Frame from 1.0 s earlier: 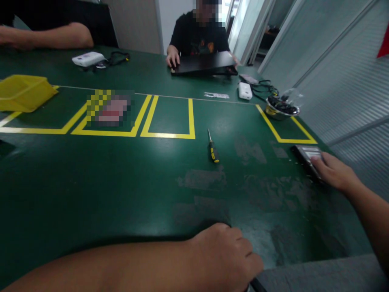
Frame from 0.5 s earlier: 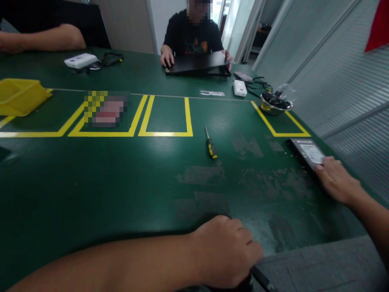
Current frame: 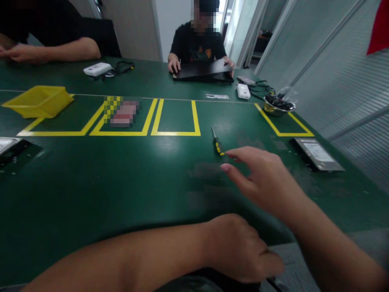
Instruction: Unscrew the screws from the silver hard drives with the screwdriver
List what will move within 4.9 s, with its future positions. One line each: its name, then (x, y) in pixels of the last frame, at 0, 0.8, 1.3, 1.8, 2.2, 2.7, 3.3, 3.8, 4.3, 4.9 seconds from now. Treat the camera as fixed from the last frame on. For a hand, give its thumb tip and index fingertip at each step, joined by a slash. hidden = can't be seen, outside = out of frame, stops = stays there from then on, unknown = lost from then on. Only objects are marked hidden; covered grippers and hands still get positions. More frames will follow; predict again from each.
silver hard drive with white label: (9, 149) hidden hidden hidden (150, 150) (167, 166) (171, 169) (172, 171) hidden hidden
right hand: (227, 163)/(228, 154) (175, 176)/(176, 180) (177, 179)/(175, 182) (182, 179)/(180, 182) (182, 178)/(180, 180) (179, 183)/(173, 165) (173, 200)/(164, 179) (172, 200)/(164, 179) unknown

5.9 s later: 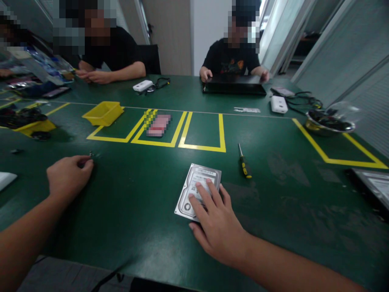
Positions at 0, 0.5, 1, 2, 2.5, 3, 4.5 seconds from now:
left hand: (94, 161)/(89, 160) (91, 160)/(86, 162) (92, 163)/(88, 167) (89, 167)/(89, 156) (126, 169)/(125, 165) (185, 157)/(184, 159) (182, 163)/(180, 162)

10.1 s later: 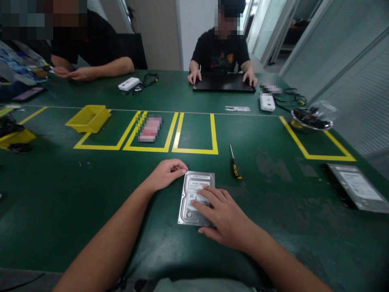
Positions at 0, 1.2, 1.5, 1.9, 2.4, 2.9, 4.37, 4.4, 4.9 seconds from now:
black and yellow screwdriver: (235, 165) (235, 165) (235, 165) (235, 165) (233, 164) (233, 162) (198, 153) stops
left hand: (187, 171)/(187, 172) (187, 171)/(187, 173) (186, 171)/(186, 173) (184, 172)/(187, 172) (182, 176)/(188, 174) (180, 176)/(187, 176) (182, 171)/(186, 172) stops
right hand: (203, 230)/(191, 204) (203, 231)/(191, 203) (202, 233)/(191, 204) (213, 200)/(212, 196) (231, 175)/(234, 178) (233, 171)/(233, 162) (191, 157)/(196, 150) stops

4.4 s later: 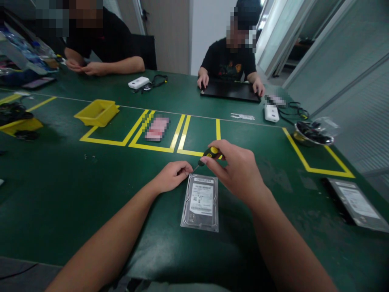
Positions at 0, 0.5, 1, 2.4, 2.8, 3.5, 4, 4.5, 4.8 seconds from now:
black and yellow screwdriver: (207, 157) (205, 156) (204, 156) (197, 154) (197, 155) (196, 157) stops
right hand: (203, 159)/(208, 153) (200, 158)/(205, 153) (200, 159)/(204, 154) (193, 155)/(194, 150) (198, 156)/(191, 146) (195, 157)/(190, 154) (200, 156)/(189, 154) stops

